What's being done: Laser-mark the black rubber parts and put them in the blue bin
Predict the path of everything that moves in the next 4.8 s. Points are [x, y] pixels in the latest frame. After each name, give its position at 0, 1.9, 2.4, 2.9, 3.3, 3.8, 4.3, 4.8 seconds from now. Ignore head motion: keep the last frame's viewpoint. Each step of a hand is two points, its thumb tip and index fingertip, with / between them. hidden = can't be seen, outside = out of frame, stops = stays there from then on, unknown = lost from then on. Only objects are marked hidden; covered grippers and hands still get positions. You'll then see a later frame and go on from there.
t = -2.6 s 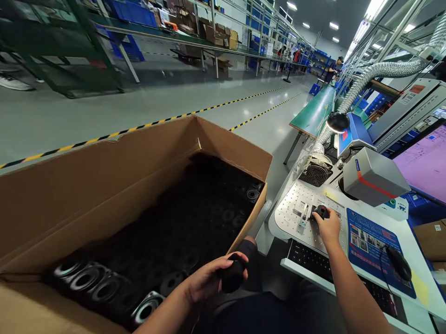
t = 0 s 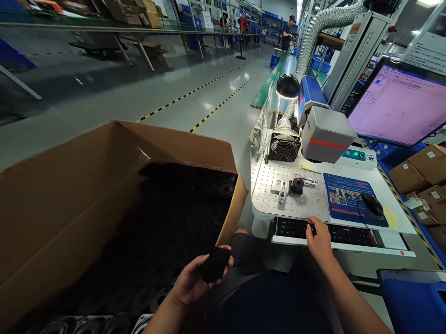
black rubber part: [297, 186] outside outside hidden hidden hidden hidden hidden
black rubber part: [215, 264] hidden hidden [304, 264] [262, 295] [286, 228] [296, 189] [295, 188]
right hand: [310, 226]/[308, 218] outside outside unknown

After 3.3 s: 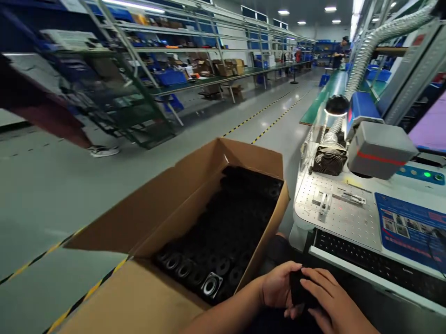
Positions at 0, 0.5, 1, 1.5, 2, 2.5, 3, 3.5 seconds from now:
black rubber part: [300, 287] [328, 233] [340, 200] stops
left hand: [300, 263]/[304, 307] [283, 234]/[288, 241] [275, 243]/[270, 227] [276, 243]/[271, 228] [276, 243]/[272, 228] [276, 242]/[272, 228] [279, 246]/[274, 231] [245, 200]/[243, 188]
right hand: [320, 310]/[297, 287] [328, 242]/[332, 226] [337, 200]/[345, 196] [333, 203]/[350, 194] [335, 204]/[348, 198] [348, 229]/[356, 221] [347, 262]/[350, 250] [369, 278]/[372, 271]

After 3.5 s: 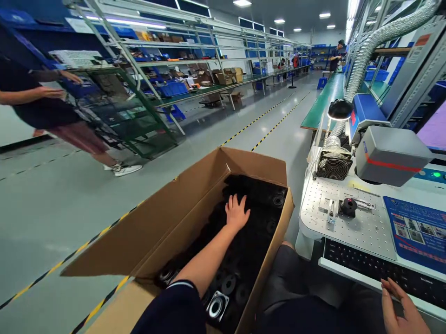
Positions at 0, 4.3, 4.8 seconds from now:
black rubber part: hidden [353, 311] [350, 206]
black rubber part: hidden [313, 317] [265, 277]
left hand: [249, 210]/[246, 198] [328, 288]/[342, 298] [276, 256]/[287, 261]
right hand: [386, 291]/[388, 282] [367, 333]/[339, 291] [346, 208]/[353, 199]

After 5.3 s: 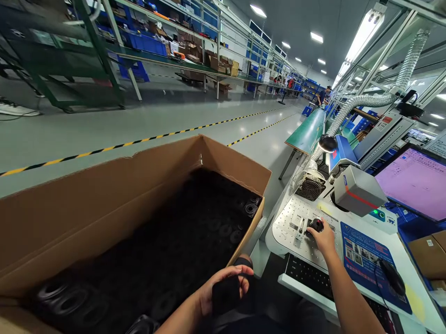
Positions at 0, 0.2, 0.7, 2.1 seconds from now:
black rubber part: [226, 292] [226, 293] [228, 292] [239, 285]
right hand: [310, 227]/[321, 218] [313, 230]/[326, 224] [312, 231]/[319, 226] [319, 288]/[318, 278]

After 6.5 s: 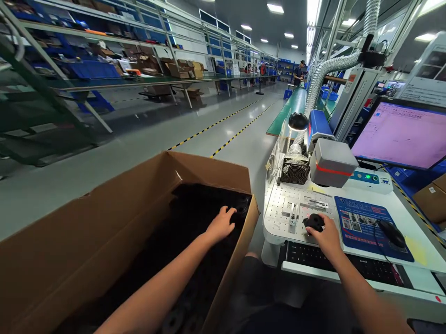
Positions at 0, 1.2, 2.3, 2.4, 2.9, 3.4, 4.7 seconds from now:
black rubber part: [314, 223] [308, 211] stops
bunch of black rubber parts: hidden hidden hidden hidden hidden [224, 238] [240, 296]
left hand: [236, 225]/[239, 215] [232, 225]/[226, 208] [234, 219]/[244, 212] [234, 219]/[244, 212] [238, 217]/[236, 214] [222, 236]/[220, 233] [243, 277]/[257, 291]
right hand: [309, 228]/[317, 216] [308, 223]/[321, 215] [338, 261]/[342, 257] [334, 254]/[338, 250] [319, 244]/[323, 237] [301, 274]/[304, 259] [311, 216]/[316, 211]

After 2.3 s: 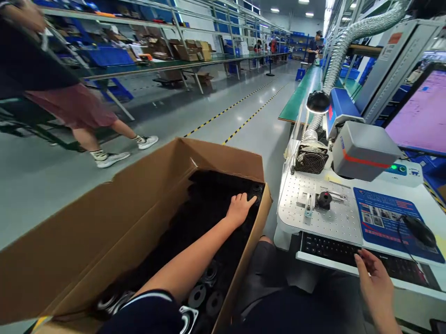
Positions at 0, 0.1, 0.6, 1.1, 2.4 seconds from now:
bunch of black rubber parts: hidden hidden hidden [239, 225] [256, 281]
left hand: [248, 205]/[257, 198] [248, 205]/[257, 199] [251, 203]/[250, 200] [237, 223]/[235, 220] [258, 263]/[273, 277]
right hand: [358, 256]/[361, 252] [354, 249]/[356, 244] [339, 238]/[342, 230] [319, 267]/[321, 251] [328, 207]/[334, 203]

